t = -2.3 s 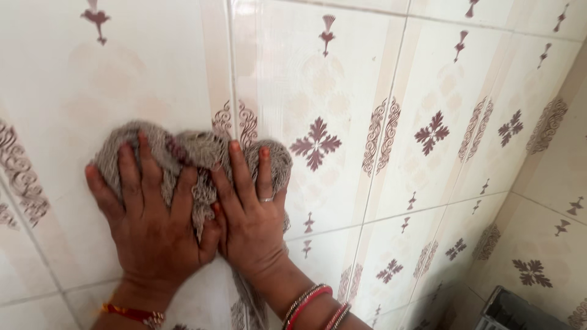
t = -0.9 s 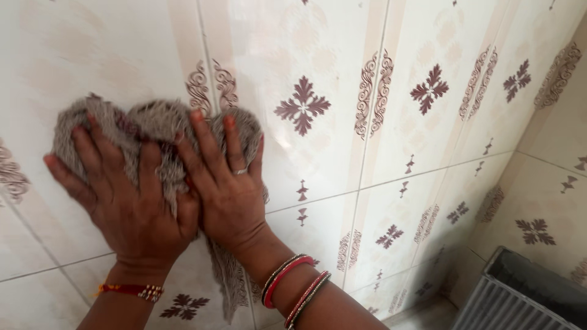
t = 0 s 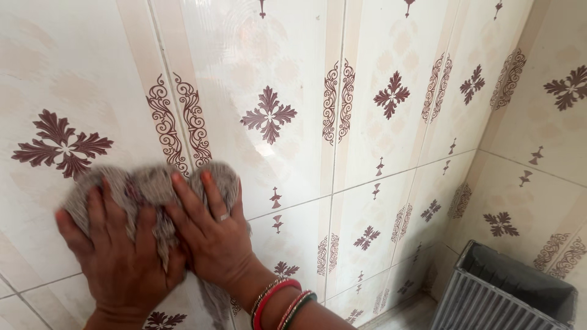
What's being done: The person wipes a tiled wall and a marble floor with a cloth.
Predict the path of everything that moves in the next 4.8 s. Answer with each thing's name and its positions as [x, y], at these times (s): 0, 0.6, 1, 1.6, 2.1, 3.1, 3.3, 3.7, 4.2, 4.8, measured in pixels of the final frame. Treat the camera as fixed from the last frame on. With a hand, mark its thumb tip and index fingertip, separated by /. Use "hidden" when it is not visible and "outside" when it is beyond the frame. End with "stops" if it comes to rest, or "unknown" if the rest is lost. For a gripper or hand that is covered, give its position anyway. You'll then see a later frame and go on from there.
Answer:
grey-brown woven cloth: [154, 204] [150, 143] [109, 114] [115, 125] outside [85, 159] [129, 143] [176, 127] [201, 132] [89, 144]
left hand: [175, 234]/[148, 202] [170, 181]/[143, 145] [120, 146]/[97, 103] [129, 156]/[99, 114] outside [96, 195]/[70, 156] [142, 178]/[116, 141] [192, 158]/[166, 128] [208, 173]/[191, 132] [94, 175]/[64, 139]
right hand: [175, 235]/[168, 200] [174, 186]/[170, 143] [137, 165]/[139, 114] [149, 173]/[149, 122] outside [127, 211]/[110, 169] [165, 196]/[154, 153] [204, 173]/[195, 134] [219, 161]/[220, 127] [121, 181]/[113, 138]

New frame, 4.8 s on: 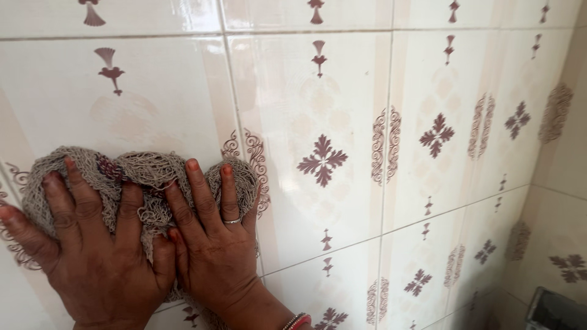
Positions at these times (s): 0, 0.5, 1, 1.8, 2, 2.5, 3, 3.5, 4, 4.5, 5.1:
grey-brown woven cloth: [149, 191] [166, 182] [231, 170] [194, 184] [126, 191] outside outside [69, 173] [233, 192] [234, 200] outside
left hand: [153, 223]/[126, 186] [181, 208]/[153, 174] [240, 194]/[217, 164] [206, 218]/[181, 177] [135, 225]/[108, 178] outside outside [88, 198]/[42, 152] [250, 226]/[223, 185] [246, 233]/[222, 191] outside
right hand: [172, 227]/[169, 184] [187, 221]/[183, 178] [250, 205]/[247, 165] [216, 225]/[217, 175] [154, 234]/[157, 181] outside outside [115, 212]/[92, 156] [253, 230]/[249, 190] [250, 236]/[248, 197] outside

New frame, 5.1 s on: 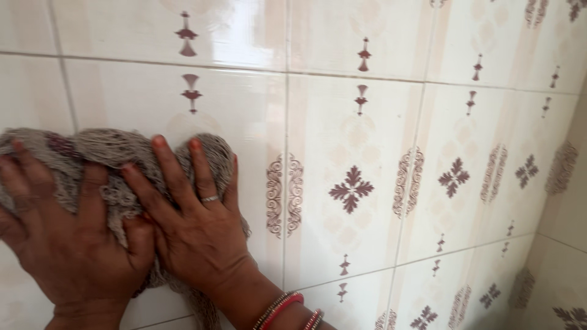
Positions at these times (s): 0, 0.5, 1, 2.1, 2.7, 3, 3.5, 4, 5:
grey-brown woven cloth: [115, 174] outside [97, 123] [320, 209] [259, 244] [202, 191] [100, 177] [114, 195] [145, 165]
left hand: [129, 204]/[94, 162] [5, 215]/outside [116, 156]/[80, 110] [328, 249]/[318, 204] [270, 279]/[255, 237] [220, 222]/[189, 178] [115, 206]/[82, 170] [124, 230]/[102, 190] [159, 202]/[130, 159]
right hand: [135, 213]/[125, 164] [11, 225]/outside [129, 166]/[111, 108] [323, 247]/[332, 213] [268, 282]/[268, 249] [210, 230]/[215, 189] [125, 218]/[119, 169] [130, 239]/[128, 194] [168, 206]/[156, 160]

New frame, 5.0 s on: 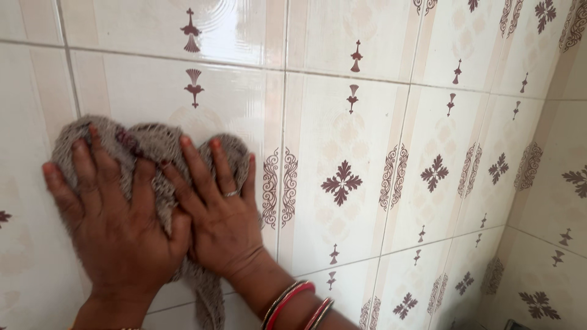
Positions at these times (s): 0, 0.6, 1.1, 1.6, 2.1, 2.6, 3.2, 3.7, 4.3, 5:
grey-brown woven cloth: [158, 165] [270, 120] [265, 222] [197, 180] [146, 169] [157, 140] [176, 197] [69, 245] hidden hidden
left hand: [175, 200]/[144, 159] [281, 156]/[260, 105] [272, 254]/[260, 216] [215, 205]/[182, 166] [161, 202]/[129, 167] [166, 173]/[141, 136] [178, 214]/[163, 192] [84, 272]/[58, 231] unknown
right hand: [176, 204]/[166, 161] [279, 158]/[280, 114] [271, 255]/[273, 223] [209, 219]/[213, 179] [166, 207]/[160, 164] [174, 177]/[167, 136] [184, 222]/[188, 193] [103, 260]/[101, 228] unknown

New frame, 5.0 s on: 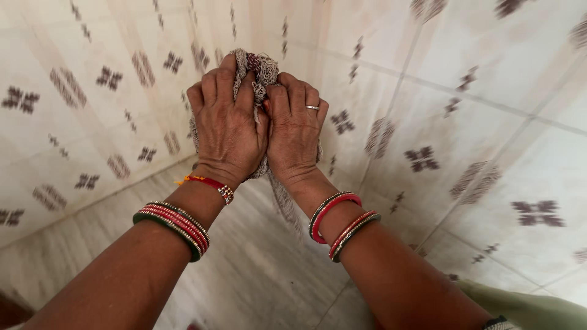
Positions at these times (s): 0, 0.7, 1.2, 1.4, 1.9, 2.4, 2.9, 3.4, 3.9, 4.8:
grey-brown woven cloth: [257, 87] [232, 207] [214, 252] [201, 238] [185, 223] [216, 219] [185, 215] [207, 199] [162, 265] [259, 244]
left hand: [264, 108]/[250, 71] [239, 229]/[218, 186] [204, 246]/[183, 224] [218, 255]/[208, 237] [184, 233]/[169, 206] [215, 233]/[207, 214] [180, 222]/[168, 205] [194, 211]/[192, 194] [158, 275]/[141, 257] [255, 255]/[252, 234]
right hand: [267, 106]/[268, 88] [249, 203]/[245, 195] [231, 242]/[228, 226] [212, 245]/[212, 224] [184, 229]/[185, 213] [216, 222]/[218, 199] [199, 230]/[195, 211] [225, 224]/[222, 200] [170, 287]/[172, 259] [256, 276]/[262, 243]

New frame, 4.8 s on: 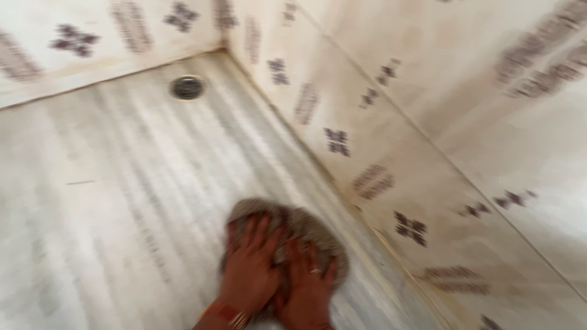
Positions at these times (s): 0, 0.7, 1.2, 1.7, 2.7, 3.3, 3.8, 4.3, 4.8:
grey-brown woven cloth: [284, 243] [210, 186] [209, 163] [166, 204] [120, 224] [252, 170] [130, 214] [144, 213] [213, 140]
left hand: [278, 262]/[278, 226] [209, 207]/[194, 153] [203, 202]/[197, 149] [166, 240]/[140, 178] [125, 263]/[97, 197] [250, 199]/[248, 148] [136, 257]/[113, 184] [156, 258]/[124, 192] [219, 171]/[198, 123]
right hand: [273, 288]/[289, 240] [218, 221]/[223, 178] [209, 208]/[216, 152] [186, 263]/[179, 218] [140, 282]/[127, 241] [258, 202]/[264, 170] [145, 286]/[132, 238] [176, 265]/[152, 243] [229, 171]/[223, 148]

